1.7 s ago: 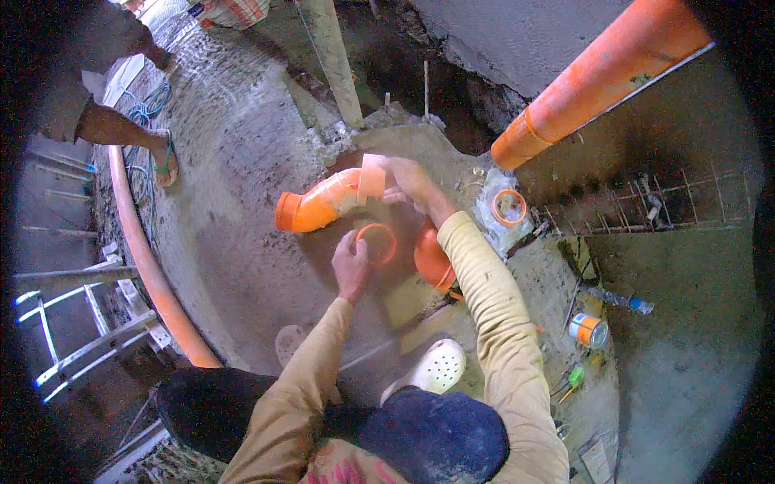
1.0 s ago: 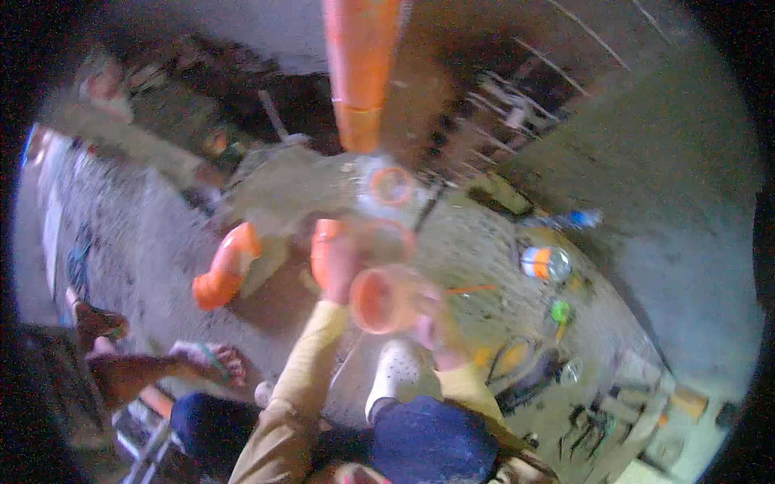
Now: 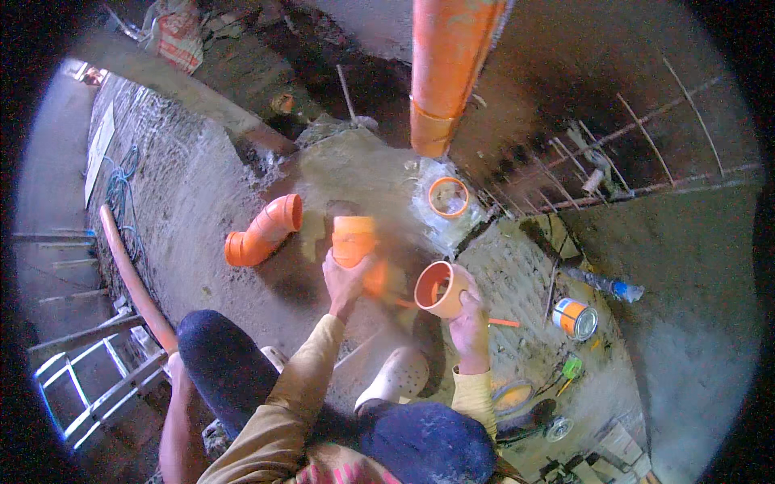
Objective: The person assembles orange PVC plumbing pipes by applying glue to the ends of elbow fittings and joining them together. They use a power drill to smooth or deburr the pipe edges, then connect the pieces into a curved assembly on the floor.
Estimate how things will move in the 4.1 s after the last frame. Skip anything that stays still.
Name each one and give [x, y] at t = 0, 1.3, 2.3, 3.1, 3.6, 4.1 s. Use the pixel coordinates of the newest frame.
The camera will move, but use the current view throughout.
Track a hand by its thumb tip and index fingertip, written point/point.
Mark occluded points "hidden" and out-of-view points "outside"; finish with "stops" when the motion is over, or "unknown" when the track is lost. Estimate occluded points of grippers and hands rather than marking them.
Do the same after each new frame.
short pale orange PVC pipe sleeve: [442, 289] [356, 207] [326, 187] [328, 189] [321, 194] [310, 200]
orange PVC elbow fitting: [361, 254] [321, 233] [330, 236] stops
left hand: [369, 254]/[349, 245] [322, 262]/[305, 244] [347, 273]/[313, 248] [359, 272]/[319, 245] stops
right hand: [464, 293]/[455, 267] [368, 198]/[362, 188] [332, 171]/[326, 168] [336, 173]/[331, 170] [327, 180]/[323, 176] [314, 186]/[315, 184]

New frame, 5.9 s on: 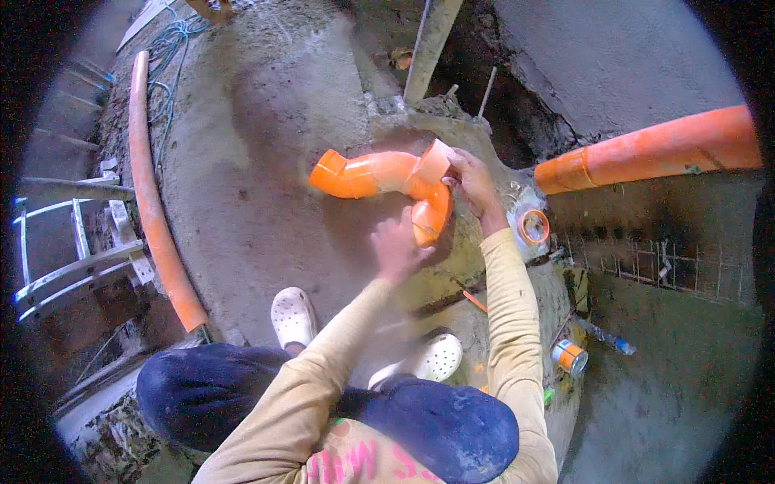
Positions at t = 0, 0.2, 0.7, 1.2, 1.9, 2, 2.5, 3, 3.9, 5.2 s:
short pale orange PVC pipe sleeve: [435, 162] [434, 161] [438, 157] [437, 159] [437, 156] [437, 156] [439, 154] [439, 154] [441, 157] [543, 318]
left hand: [428, 250]/[407, 207] [429, 251]/[408, 207] [433, 244]/[406, 205] [405, 188]/[402, 173] [408, 159]/[404, 159] [408, 158]/[402, 158] [407, 160]/[401, 159] [423, 155]/[418, 153] [420, 170]/[417, 170] [487, 307]/[484, 309]
right hand: [449, 153]/[440, 150] [450, 154]/[442, 150] [451, 150]/[441, 148] [454, 152]/[446, 150] [434, 143]/[428, 149] [435, 142]/[429, 147] [450, 158]/[443, 160] [464, 178]/[459, 173] [436, 186]/[441, 174] [508, 370]/[525, 374]

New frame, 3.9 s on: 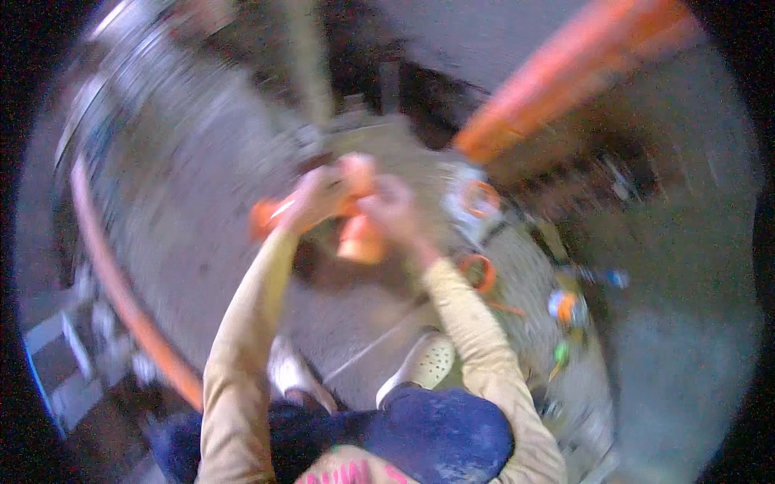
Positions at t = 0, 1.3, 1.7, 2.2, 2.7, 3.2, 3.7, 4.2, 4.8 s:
short pale orange PVC pipe sleeve: [357, 173] [525, 285] stops
green tape measure: [561, 353] [561, 353] [561, 353] [561, 341] [475, 311] [429, 276] [410, 207] stops
left hand: [345, 192]/[344, 193] [453, 298]/[453, 300] [442, 337]/[449, 327] [454, 339]/[456, 328] [443, 296]/[433, 287] [410, 260]/[404, 260] [347, 214]/[339, 202] [334, 198]/[334, 194] [336, 191]/[335, 188]
right hand: [364, 202]/[366, 188] [513, 345]/[533, 342] [547, 356]/[555, 353] [548, 339]/[556, 337] [459, 311]/[470, 294] [420, 280]/[417, 250] [402, 219]/[403, 203] stops

